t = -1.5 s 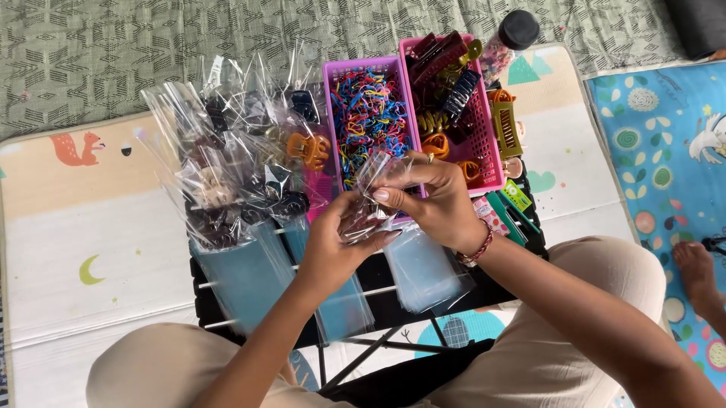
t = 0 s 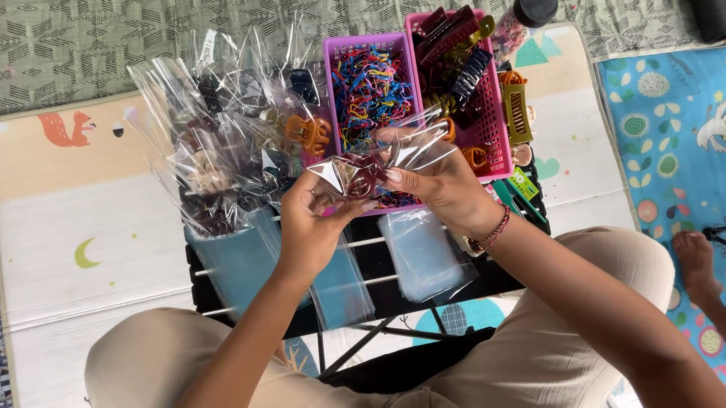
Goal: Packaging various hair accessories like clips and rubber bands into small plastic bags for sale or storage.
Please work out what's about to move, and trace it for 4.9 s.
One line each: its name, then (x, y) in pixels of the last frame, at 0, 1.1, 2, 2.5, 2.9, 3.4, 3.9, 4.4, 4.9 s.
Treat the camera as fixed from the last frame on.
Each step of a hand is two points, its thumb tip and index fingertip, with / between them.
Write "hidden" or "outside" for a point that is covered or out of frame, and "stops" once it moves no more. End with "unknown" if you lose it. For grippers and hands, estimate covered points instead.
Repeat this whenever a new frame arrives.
clear plastic bag with maroon hair clip: (372, 170) (377, 180) (380, 176) (363, 150) (370, 154) (363, 176) (357, 194) (355, 193) (350, 182)
left hand: (375, 209)/(350, 172) (372, 207)/(350, 159) (344, 187)/(353, 153) (322, 174)/(332, 162) (363, 193)/(341, 142) (378, 217)/(356, 162) (374, 228)/(347, 147) (372, 219)/(339, 152) (363, 210)/(313, 145)
right hand: (384, 174)/(379, 146) (379, 202)/(367, 150) (387, 185)/(375, 150) (362, 218)/(361, 166) (369, 204)/(364, 178) (370, 217)/(363, 196) (379, 222)/(365, 180) (383, 223)/(368, 180) (372, 220)/(365, 170)

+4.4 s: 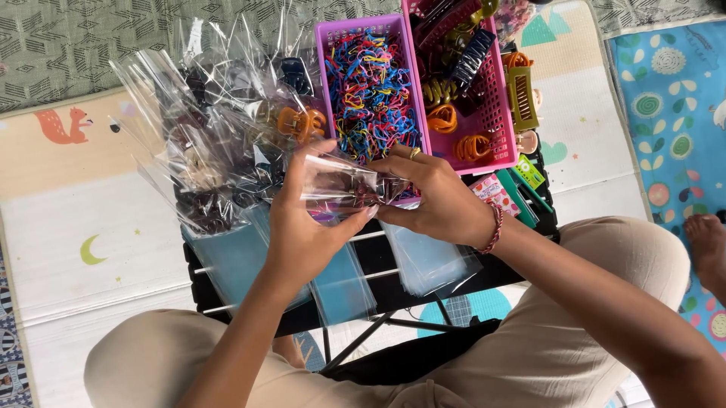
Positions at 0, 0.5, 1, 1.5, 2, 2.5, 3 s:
clear plastic bag with maroon hair clip: (352, 186) (346, 173) (350, 180) (343, 163) (345, 158) (383, 166) (383, 180)
left hand: (370, 213)/(333, 143) (360, 203)/(307, 135) (369, 193)/(322, 147) (379, 200)/(354, 149) (395, 209)/(373, 177) (379, 210)/(368, 171) (355, 218)/(356, 173)
right hand: (382, 217)/(366, 171) (369, 213)/(362, 161) (367, 218)/(362, 151) (375, 204)/(367, 154) (368, 196)/(360, 154) (442, 136)/(424, 100) (453, 166)/(464, 148)

